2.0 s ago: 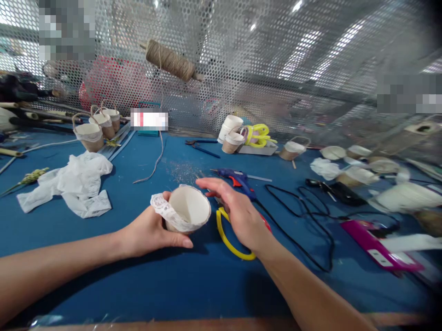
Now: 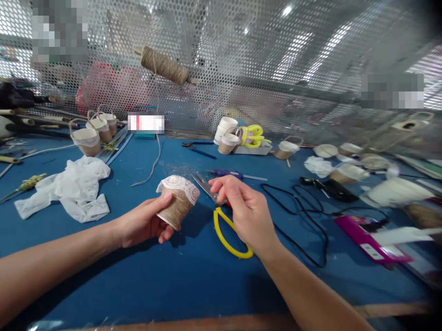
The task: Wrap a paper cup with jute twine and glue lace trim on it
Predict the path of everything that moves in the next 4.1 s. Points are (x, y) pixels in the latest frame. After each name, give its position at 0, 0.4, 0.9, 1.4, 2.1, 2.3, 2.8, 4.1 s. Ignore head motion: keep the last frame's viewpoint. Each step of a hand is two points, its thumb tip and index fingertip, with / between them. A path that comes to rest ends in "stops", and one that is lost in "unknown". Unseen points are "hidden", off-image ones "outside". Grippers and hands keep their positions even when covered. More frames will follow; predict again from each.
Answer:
twine-wrapped paper cup: (177, 204) (181, 213) (177, 210) (182, 232) (172, 199) (172, 196) (178, 205) (178, 188)
white lace trim: (180, 186) (187, 196) (185, 209) (195, 236) (187, 219) (187, 206) (189, 226) (190, 206)
blue hot glue gun: (227, 175) (227, 175) (227, 175) (227, 175) (227, 175) (227, 175) (227, 175) (235, 168)
left hand: (174, 191)/(184, 215) (181, 201)/(185, 221) (187, 231)/(172, 208) (182, 254)/(186, 214) (180, 212)/(172, 198) (179, 211)/(171, 193) (182, 222)/(173, 193) (184, 203)/(176, 179)
right hand: (222, 182)/(219, 199) (217, 185)/(207, 197) (197, 202)/(194, 190) (188, 216)/(185, 211) (198, 231)/(203, 235) (202, 201)/(204, 205) (187, 213)/(185, 210) (233, 178)/(235, 173)

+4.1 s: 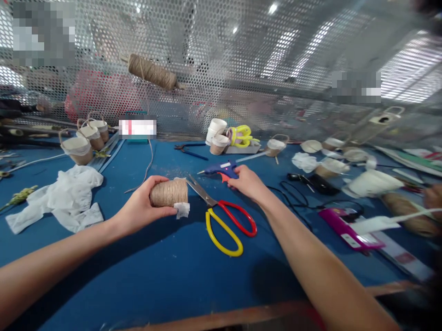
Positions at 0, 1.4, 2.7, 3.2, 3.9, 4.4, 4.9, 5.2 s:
blue hot glue gun: (224, 170) (233, 200) (232, 195) (237, 191) (237, 197) (233, 197) stops
right hand: (223, 179)/(225, 174) (219, 209)/(217, 212) (218, 207)/(229, 220) (220, 204)/(233, 220) (222, 210)/(247, 228) (220, 210)/(238, 227) (220, 209)/(227, 220) (218, 206)/(227, 220)

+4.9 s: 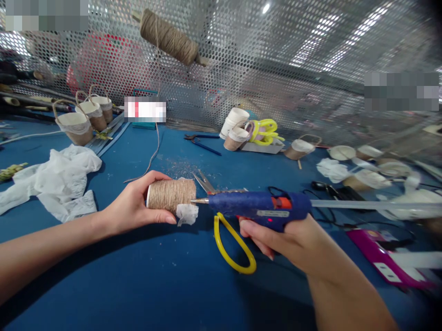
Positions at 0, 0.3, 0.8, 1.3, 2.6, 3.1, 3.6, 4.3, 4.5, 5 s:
white lace trim: (186, 214) (187, 215) (188, 217) (188, 217) (188, 218) (188, 223) (187, 219) stops
blue hot glue gun: (262, 208) (260, 205) (270, 205) (267, 208) (261, 204) (265, 201) (266, 204) stops
right hand: (239, 221)/(245, 235) (237, 217)/(247, 236) (243, 214)/(260, 238) (242, 218)/(270, 248) (238, 216)/(249, 233) (240, 213)/(260, 238) (242, 217)/(262, 239) (242, 218)/(249, 233) (244, 218)/(250, 232) (242, 218)/(256, 237)

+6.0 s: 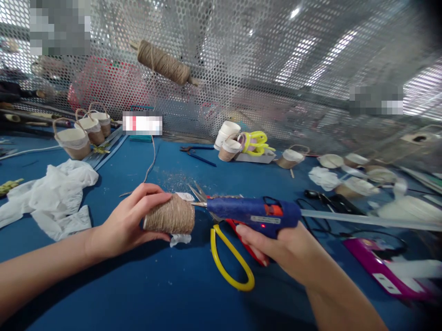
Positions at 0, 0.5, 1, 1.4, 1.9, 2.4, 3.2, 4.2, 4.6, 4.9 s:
twine-wrapped paper cup: (171, 215) (170, 214) (170, 214) (167, 209) (167, 209) (166, 206) (170, 218) (166, 206) (170, 215) (167, 210)
white lace trim: (180, 239) (182, 240) (183, 241) (183, 233) (183, 230) (182, 225) (185, 246) (183, 224) (185, 239) (183, 242)
blue hot glue gun: (256, 214) (256, 210) (253, 210) (253, 219) (252, 215) (250, 217) (254, 208) (249, 216) (250, 209) (282, 188)
left hand: (168, 234)/(171, 195) (168, 235)/(170, 194) (169, 236)/(169, 194) (170, 235)/(165, 192) (174, 234)/(164, 195) (172, 232)/(164, 195) (172, 247)/(171, 198) (174, 230)/(164, 197) (175, 246)/(167, 198) (171, 236)/(164, 193)
right hand: (233, 224)/(251, 244) (233, 224)/(245, 241) (231, 223)/(239, 237) (230, 232)/(241, 247) (230, 229)/(239, 245) (229, 231)/(238, 245) (233, 222)/(238, 234) (228, 232)/(235, 244) (228, 223)/(233, 239) (257, 204)/(248, 209)

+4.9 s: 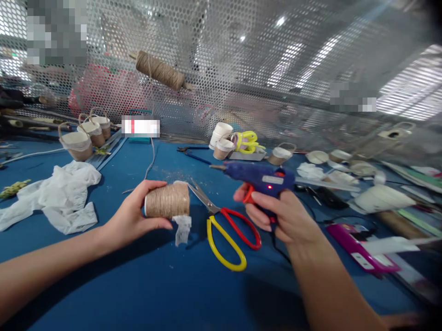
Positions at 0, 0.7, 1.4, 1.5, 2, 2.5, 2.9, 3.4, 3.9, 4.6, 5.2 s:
twine-wrapped paper cup: (168, 201) (166, 198) (172, 211) (173, 210) (176, 222) (180, 231) (178, 236) (178, 238) (178, 237) (176, 237) (174, 242)
white lace trim: (182, 228) (182, 212) (184, 208) (185, 208) (185, 218) (188, 222) (182, 216) (182, 220) (181, 219) (179, 225) (179, 231)
blue hot glue gun: (262, 177) (232, 180) (234, 186) stops
left hand: (171, 223)/(164, 188) (168, 207)/(165, 189) (168, 193)/(179, 207) (168, 196)/(176, 202) (175, 230)/(181, 229) (172, 224)/(171, 227) (170, 207)/(167, 204) (175, 214)/(170, 206) (172, 211)/(167, 202) (173, 211)/(166, 211) (174, 214)/(164, 215)
right hand: (244, 191)/(237, 197) (232, 183)/(235, 190) (189, 228)/(188, 224) (188, 226)/(188, 226) (187, 237)/(183, 233) (187, 240)/(183, 229) (188, 231)/(191, 238) (189, 229)/(191, 235) (196, 238)/(199, 240) (195, 247)/(200, 249) (195, 251)/(197, 257)

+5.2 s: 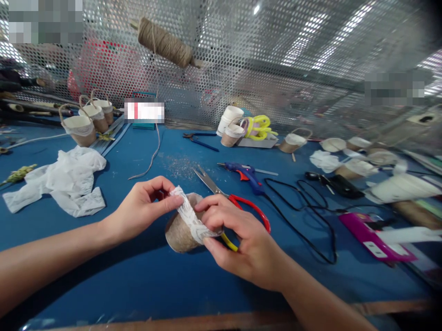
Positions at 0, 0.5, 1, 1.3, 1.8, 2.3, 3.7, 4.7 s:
twine-wrapped paper cup: (185, 227) (184, 232) (188, 218) (187, 213) (186, 212) (187, 209) (186, 211) (189, 206)
white lace trim: (191, 216) (192, 223) (199, 204) (197, 201) (199, 203) (199, 204) (202, 206) (205, 212)
left hand: (185, 199)/(175, 201) (188, 205)/(177, 195) (195, 231)/(199, 209) (200, 239)/(195, 206) (195, 235)/(187, 197) (189, 231)/(187, 187) (188, 227)/(199, 197) (183, 223)/(200, 207)
right hand: (208, 236)/(211, 243) (207, 244)/(214, 251) (210, 223)/(213, 223) (204, 221)/(205, 211) (205, 213)/(206, 207) (203, 220)/(201, 213) (210, 212)/(210, 212) (207, 204)/(208, 211)

